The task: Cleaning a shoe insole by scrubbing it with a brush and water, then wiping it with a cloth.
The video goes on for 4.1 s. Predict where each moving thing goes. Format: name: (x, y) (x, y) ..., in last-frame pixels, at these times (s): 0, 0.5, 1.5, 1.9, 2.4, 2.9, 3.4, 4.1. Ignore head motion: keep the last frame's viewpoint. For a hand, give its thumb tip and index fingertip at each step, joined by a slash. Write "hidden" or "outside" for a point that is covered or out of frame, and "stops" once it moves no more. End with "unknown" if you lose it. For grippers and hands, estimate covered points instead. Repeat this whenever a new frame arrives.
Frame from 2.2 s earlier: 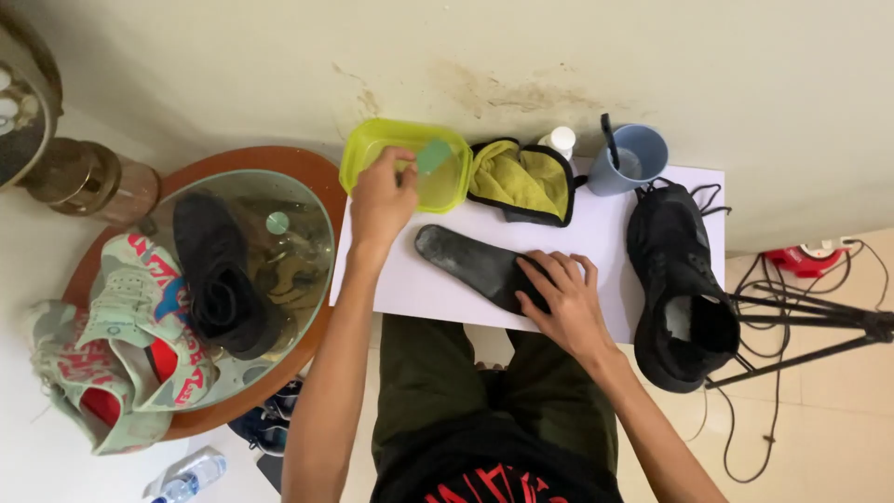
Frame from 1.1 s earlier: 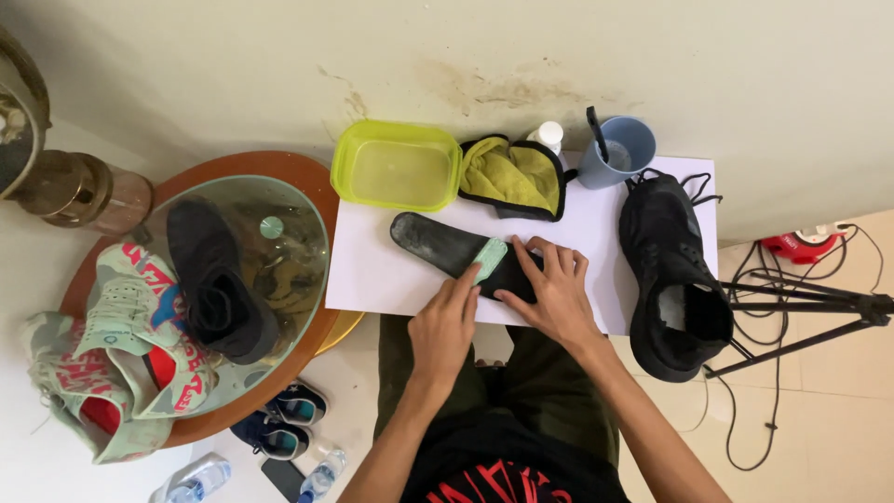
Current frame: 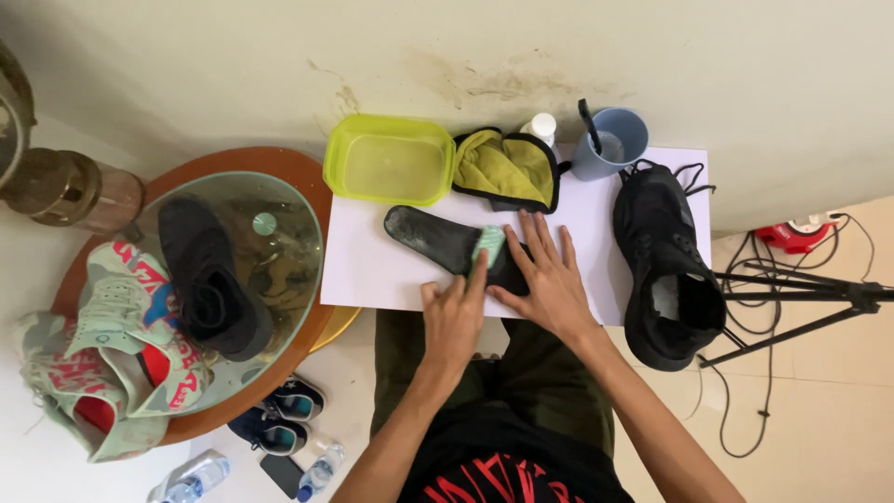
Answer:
green scrubbing brush: (486, 253) (485, 260) (502, 268) (503, 259) (507, 264) (504, 275) (489, 285) (462, 244)
left hand: (476, 282)/(488, 251) (471, 291)/(484, 260) (488, 299)/(504, 265) (491, 291)/(505, 254) (493, 300)/(507, 263) (489, 311)/(507, 276) (468, 320)/(485, 287) (447, 275)/(461, 241)
right hand: (485, 290)/(506, 226) (490, 290)/(507, 224) (496, 291)/(523, 213) stops

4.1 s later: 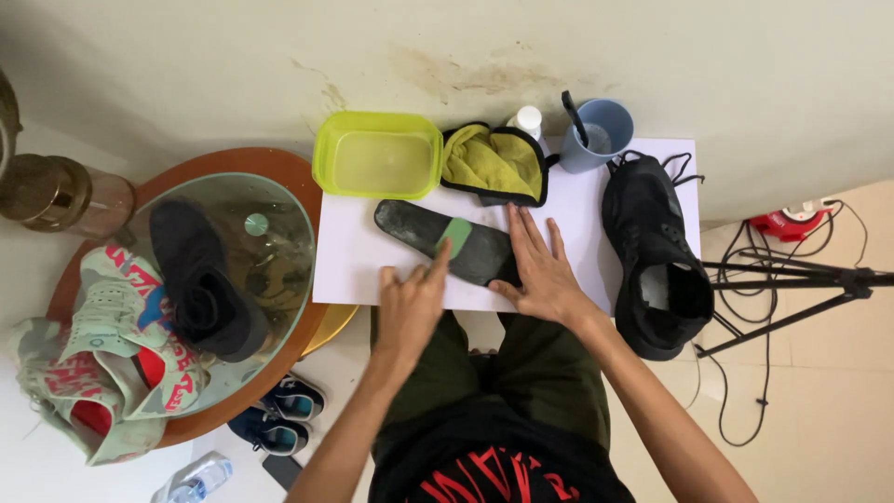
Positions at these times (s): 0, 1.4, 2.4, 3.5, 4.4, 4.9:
green scrubbing brush: (451, 243) (426, 253) (434, 239) (494, 248) (467, 247) (455, 244)
left hand: (438, 274)/(450, 240) (410, 293)/(421, 256) (423, 270)/(432, 236) (484, 286)/(494, 247) (457, 280)/(464, 244) (445, 277)/(455, 242)

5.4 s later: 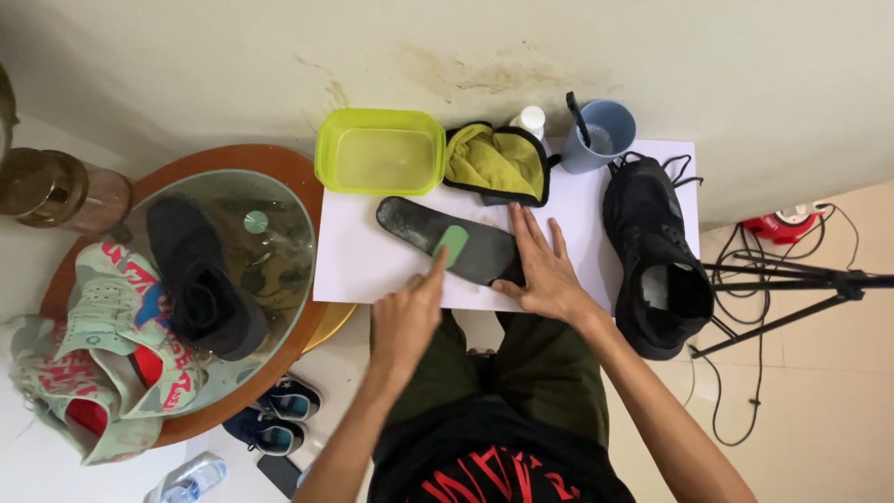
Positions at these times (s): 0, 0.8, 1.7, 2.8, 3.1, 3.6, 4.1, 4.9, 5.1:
green scrubbing brush: (447, 250) (459, 284) (487, 272) (402, 248) (402, 249) (404, 251) (375, 216) (385, 155) (386, 152)
black shoe insole: (468, 246) (457, 242) (456, 242) (456, 245) (458, 241) (566, 222) (497, 266) (497, 257) (494, 251)
left hand: (433, 290)/(445, 250) (432, 318)/(454, 285) (466, 310)/(485, 274) (391, 271)/(401, 257) (390, 273)/(403, 261) (391, 276)/(404, 262) (364, 243)/(367, 228) (372, 170)/(376, 160) (369, 165)/(376, 157)
right hand: (492, 286)/(517, 204) (492, 286)/(516, 205) (490, 287)/(514, 207) (522, 250)/(536, 241) (535, 243)/(535, 230) (572, 124)/(560, 127) (425, 233)/(423, 228) (486, 283)/(492, 236) (484, 281)/(493, 232)

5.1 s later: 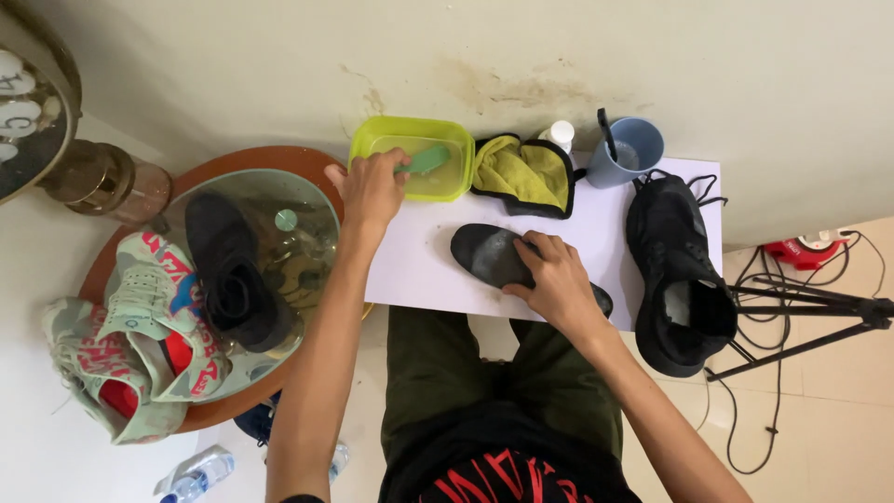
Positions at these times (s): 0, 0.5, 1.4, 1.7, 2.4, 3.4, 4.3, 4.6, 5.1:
green scrubbing brush: (418, 163) (402, 183) (469, 241) (452, 242) (459, 261) (471, 239) (463, 233) (454, 248) (465, 239)
left hand: (401, 175)/(408, 168) (396, 202)/(394, 180) (464, 266)/(464, 235) (447, 267)/(444, 237) (446, 287)/(450, 254) (462, 269)/(462, 235) (457, 257)/(454, 227) (441, 272)/(444, 239) (454, 267)/(454, 237)
right hand: (507, 293)/(518, 245) (504, 294)/(512, 240) (499, 293)/(502, 232) (499, 292)/(502, 231) (498, 293)/(502, 230) (501, 291)/(514, 228) stops

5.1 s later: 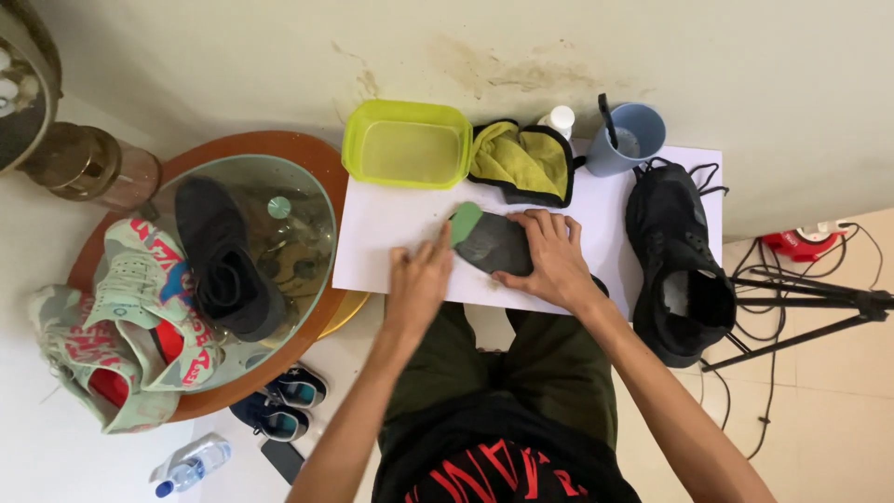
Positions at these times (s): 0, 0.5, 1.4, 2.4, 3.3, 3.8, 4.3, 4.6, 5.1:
green scrubbing brush: (461, 226) (491, 240) (476, 245) (524, 279) (442, 247) (518, 258) (487, 239) (534, 269) (461, 230)
left hand: (449, 255)/(450, 224) (479, 272)/(481, 237) (463, 275)/(468, 241) (510, 310)/(514, 276) (437, 277)/(433, 243) (502, 286)/(508, 252) (471, 274)/(474, 237) (509, 298)/(523, 261) (450, 260)/(449, 226)
right hand: (497, 278)/(512, 215) (499, 276)/(513, 213) (535, 279)/(546, 239) (554, 271)/(545, 236) (556, 269)/(544, 234) (554, 270)/(543, 237) (563, 272)/(551, 243) (565, 273)/(554, 239) (575, 272)/(563, 239)

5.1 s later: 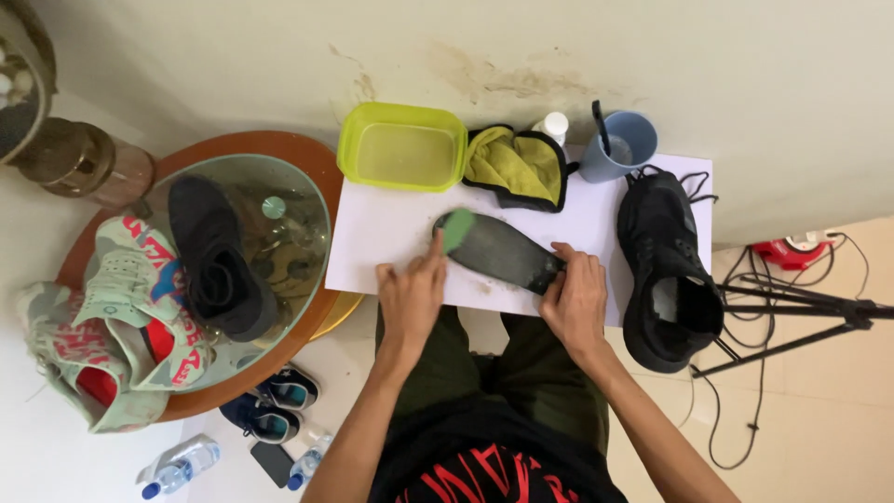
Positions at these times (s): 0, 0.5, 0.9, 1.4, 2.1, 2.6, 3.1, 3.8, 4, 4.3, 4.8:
green scrubbing brush: (451, 235) (472, 250) (475, 248) (429, 229) (410, 151) (401, 146) (390, 150) (483, 260) (465, 248) (447, 237) (489, 255)
left hand: (440, 264)/(439, 230) (468, 283)/(464, 247) (472, 285)/(466, 246) (422, 252)/(420, 218) (396, 165)/(407, 148) (383, 154)/(396, 145) (371, 152)/(387, 160) (460, 291)/(478, 260) (456, 287)/(462, 251) (436, 272)/(442, 235) (480, 294)/(489, 279)

